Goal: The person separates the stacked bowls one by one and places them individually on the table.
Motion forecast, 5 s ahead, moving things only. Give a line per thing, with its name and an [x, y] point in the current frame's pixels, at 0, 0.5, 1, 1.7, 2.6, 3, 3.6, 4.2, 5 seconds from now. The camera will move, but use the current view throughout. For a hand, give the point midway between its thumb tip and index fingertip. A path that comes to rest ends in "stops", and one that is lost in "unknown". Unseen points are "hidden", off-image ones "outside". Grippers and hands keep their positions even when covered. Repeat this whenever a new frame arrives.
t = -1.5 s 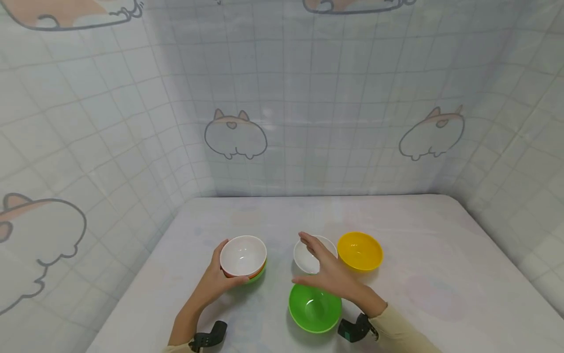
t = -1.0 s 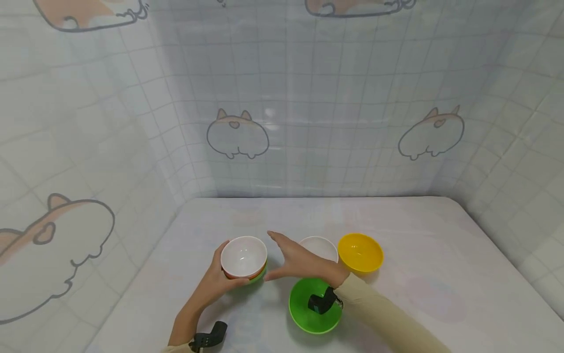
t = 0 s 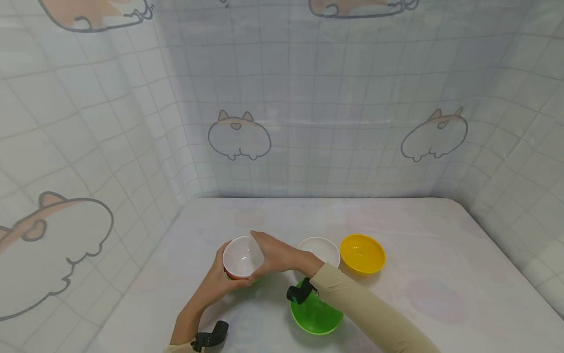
white bowl: [244, 257] [243, 257] [244, 256] [270, 248] [315, 246] [343, 242] [375, 241] [400, 239] [406, 249]
right hand: [239, 257] [238, 257] [240, 258] [265, 250] [311, 249] [340, 246] [372, 243] [399, 241] [406, 253]

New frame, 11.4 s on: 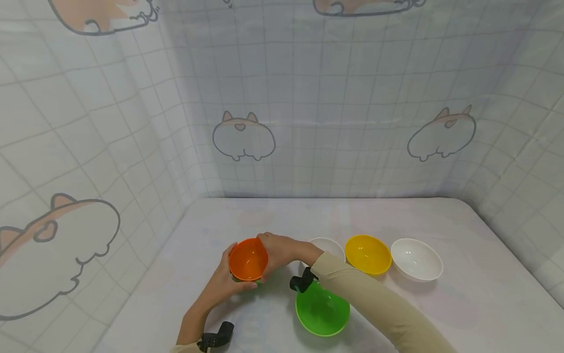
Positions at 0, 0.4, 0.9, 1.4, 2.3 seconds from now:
orange bowl: [248, 260] [250, 258] [257, 254] [265, 253] [294, 261]
right hand: [246, 266] [246, 265] [252, 262] [260, 260] [288, 269]

